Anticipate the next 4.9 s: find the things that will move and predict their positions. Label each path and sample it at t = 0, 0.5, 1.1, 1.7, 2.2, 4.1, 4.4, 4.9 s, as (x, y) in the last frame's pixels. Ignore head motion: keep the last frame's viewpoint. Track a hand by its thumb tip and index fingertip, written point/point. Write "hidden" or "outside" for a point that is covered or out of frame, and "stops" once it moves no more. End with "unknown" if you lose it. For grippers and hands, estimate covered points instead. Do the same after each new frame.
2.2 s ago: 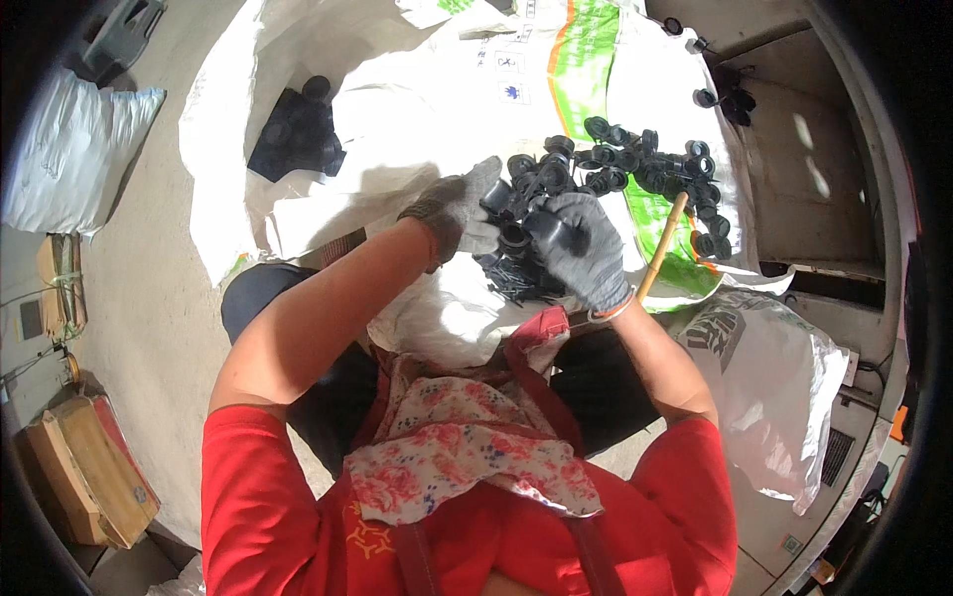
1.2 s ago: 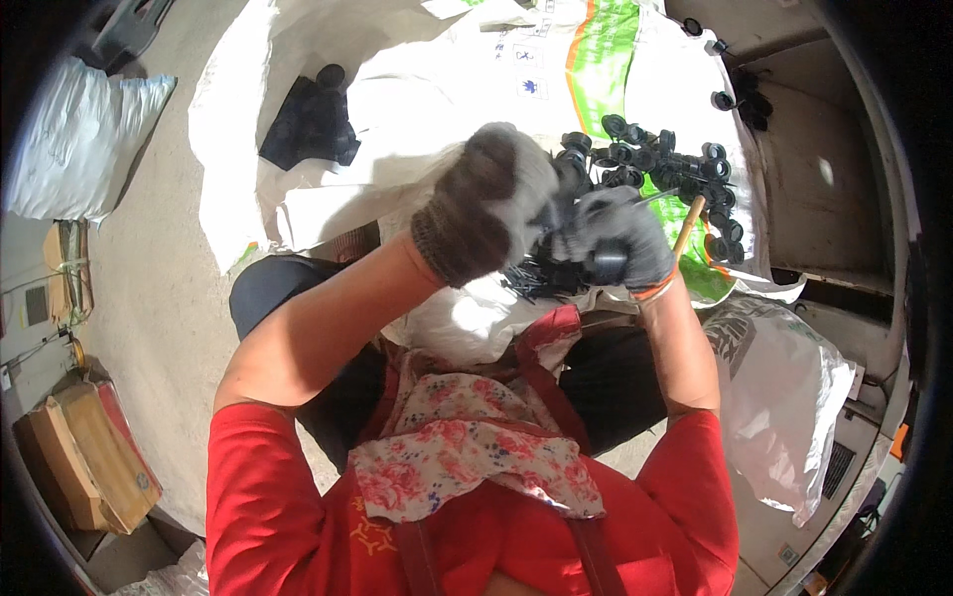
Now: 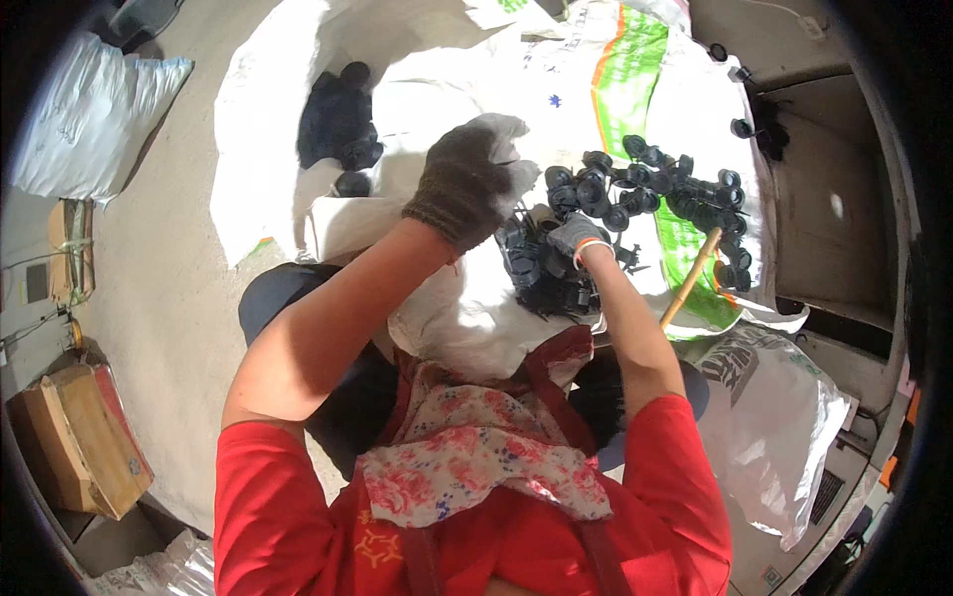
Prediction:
black plastic cap pair: hidden (552, 219) (510, 104) (512, 140) (399, 146) hidden hidden hidden
black plastic cap pair: hidden hidden hidden hidden hidden hidden (543, 229) (580, 242)
left hand: (540, 182)/(529, 138) (571, 250)/(570, 218) (547, 149)/(531, 114) (532, 149)/(527, 96) (532, 171)/(516, 147) (530, 154)/(511, 99) (554, 208)/(538, 190) (561, 234)/(560, 203)
right hand: (550, 232)/(562, 226) (584, 235)/(579, 209) (682, 196)/(657, 212) (568, 164)/(584, 144) (543, 230)/(556, 225) (561, 212)/(567, 188) (547, 243)/(552, 203) (576, 257)/(599, 183)

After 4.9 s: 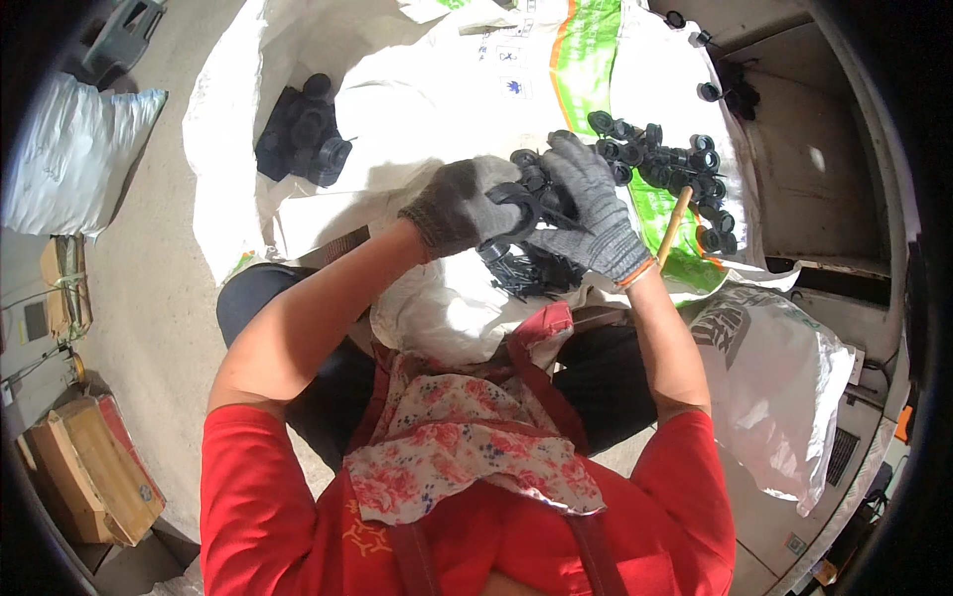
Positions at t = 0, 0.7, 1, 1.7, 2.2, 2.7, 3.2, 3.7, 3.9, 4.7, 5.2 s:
black plastic cap pair: (524, 209) (534, 178) (521, 182) (405, 141) (405, 141) hidden hidden hidden hidden hidden hidden
black plastic cap pair: hidden hidden hidden hidden (546, 246) (524, 193) (531, 201) (539, 166) (532, 160) (337, 175) hidden
left hand: (518, 210)/(515, 181) (509, 162)/(514, 144) (538, 189)/(548, 161) (499, 222)/(497, 179) (436, 97)/(396, 72) (517, 207)/(504, 184) (537, 226)/(533, 204) (517, 154)/(528, 146) (527, 162)/(532, 136) (498, 186)/(479, 146) (534, 208)/(525, 188)
right hand: (538, 233)/(552, 156) (576, 148)/(560, 140) (549, 143)/(536, 126) (501, 230)/(501, 210) (557, 243)/(563, 241) (546, 220)/(555, 188) (548, 211)/(547, 163) (587, 144)/(556, 136) (549, 125)/(531, 111) (527, 218)/(534, 218) (546, 226)/(559, 151)

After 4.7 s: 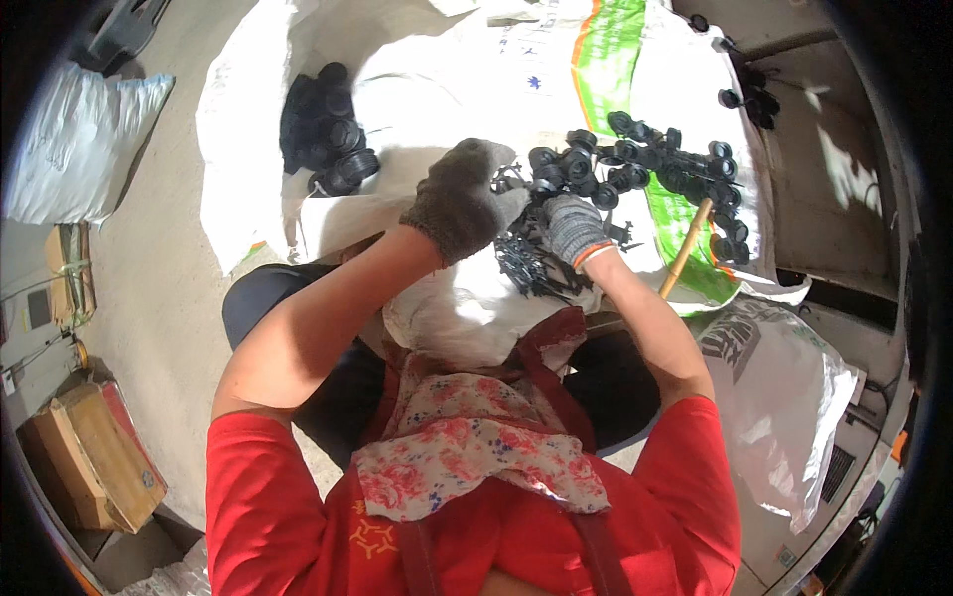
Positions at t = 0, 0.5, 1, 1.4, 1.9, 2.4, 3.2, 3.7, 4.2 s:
black plastic cap pair: hidden (549, 210) (531, 215) (553, 177) hidden hidden hidden hidden hidden
black plastic cap pair: hidden hidden hidden hidden hidden (552, 207) (553, 206) (543, 228) (561, 192)
left hand: (517, 188)/(499, 146) (554, 213)/(544, 190) (544, 238)/(543, 210) (558, 193)/(570, 166) (480, 140)/(435, 69) (519, 192)/(503, 142) (528, 181)/(505, 158) (547, 232)/(551, 213) (546, 173)/(566, 166)
right hand: (542, 218)/(549, 217) (564, 231)/(582, 155) (568, 211)/(559, 174) (581, 145)/(551, 127) (565, 204)/(579, 171) (564, 235)/(568, 227) (556, 234)/(572, 180) (554, 217)/(549, 164) (622, 140)/(570, 117)

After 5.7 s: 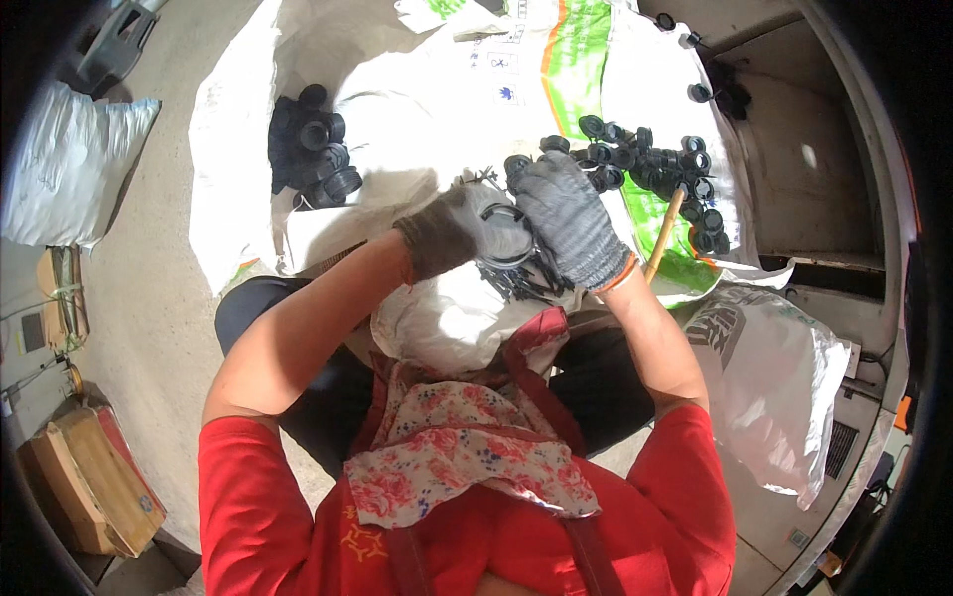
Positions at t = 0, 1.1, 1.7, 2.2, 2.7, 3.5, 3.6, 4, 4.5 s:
black plastic cap pair: hidden hidden (535, 175) (482, 189) (509, 201) (532, 177) (527, 180) (466, 149) hidden
left hand: (511, 234)/(513, 206) (519, 245)/(520, 196) (433, 181)/(404, 124) (472, 204)/(457, 150) (495, 197)/(495, 184) (508, 199)/(500, 154) (508, 175)/(520, 148) (473, 156)/(473, 125) (465, 161)/(453, 157)
right hand: (534, 220)/(514, 192) (511, 182)/(517, 185) (544, 175)/(552, 157) (517, 190)/(517, 185) (534, 241)/(537, 164) (620, 134)/(581, 146) (588, 135)/(541, 133) (547, 148)/(551, 121) (520, 212)/(523, 199)

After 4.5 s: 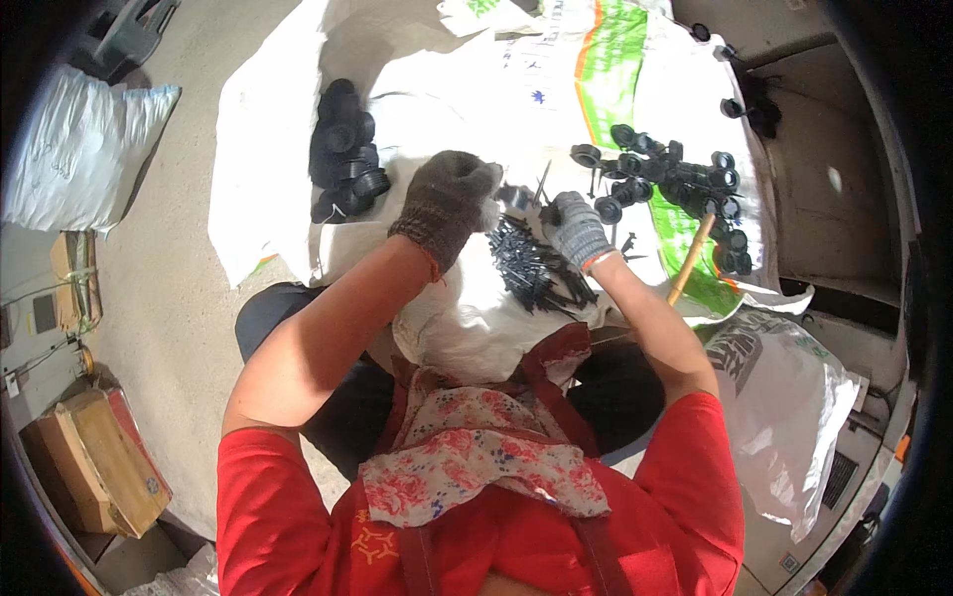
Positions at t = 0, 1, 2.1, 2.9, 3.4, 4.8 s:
black plastic cap pair: (532, 206) (566, 241) hidden hidden hidden hidden
left hand: (499, 174)/(485, 167) (526, 232)/(528, 199) (442, 209)/(434, 146) (510, 230)/(515, 168) (541, 235)/(533, 215) (485, 171)/(451, 111)
right hand: (548, 222)/(551, 208) (573, 218)/(555, 197) (610, 162)/(626, 162) (559, 256)/(552, 225) (554, 243)/(553, 198) (580, 225)/(593, 200)

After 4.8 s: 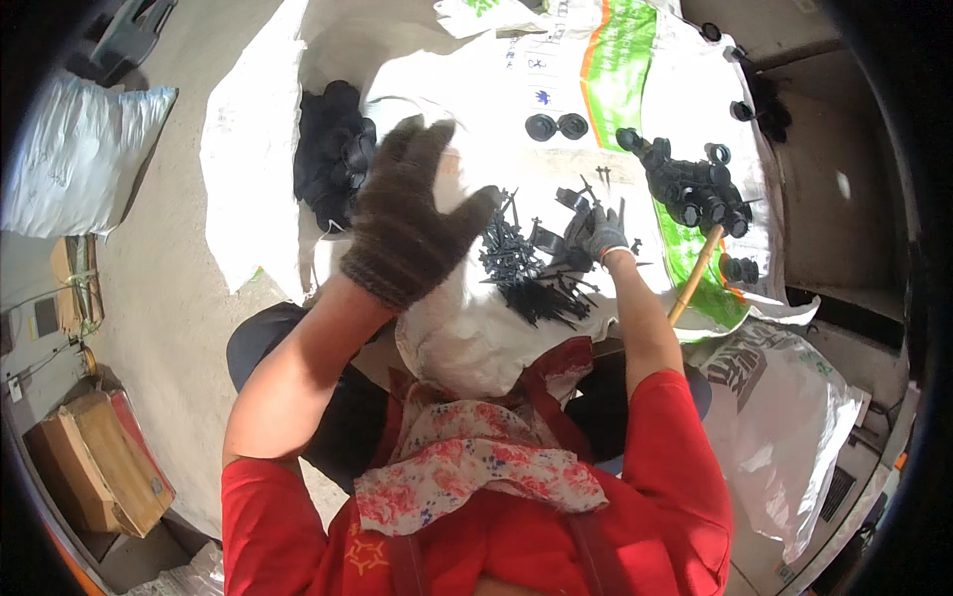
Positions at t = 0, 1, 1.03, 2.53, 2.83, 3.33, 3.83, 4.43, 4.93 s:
black plastic cap pair: (573, 250) (530, 248) (533, 250) hidden hidden hidden hidden hidden hidden
black plastic cap pair: hidden hidden hidden (551, 215) (553, 228) (525, 272) (544, 242) (429, 167) hidden
left hand: (483, 187)/(445, 122) (529, 275)/(532, 219) (533, 281)/(538, 225) (520, 216)/(480, 177) (539, 247)/(536, 229) (528, 270)/(528, 264) (546, 272)/(546, 221) (441, 174)/(431, 108) (451, 205)/(450, 145)
right hand: (584, 229)/(597, 204) (569, 271)/(559, 235) (571, 271)/(563, 236) (563, 242)/(573, 220) (549, 256)/(596, 181) (542, 292)/(553, 270) (568, 200)/(579, 215) (607, 166)/(631, 155) (704, 174)/(732, 185)

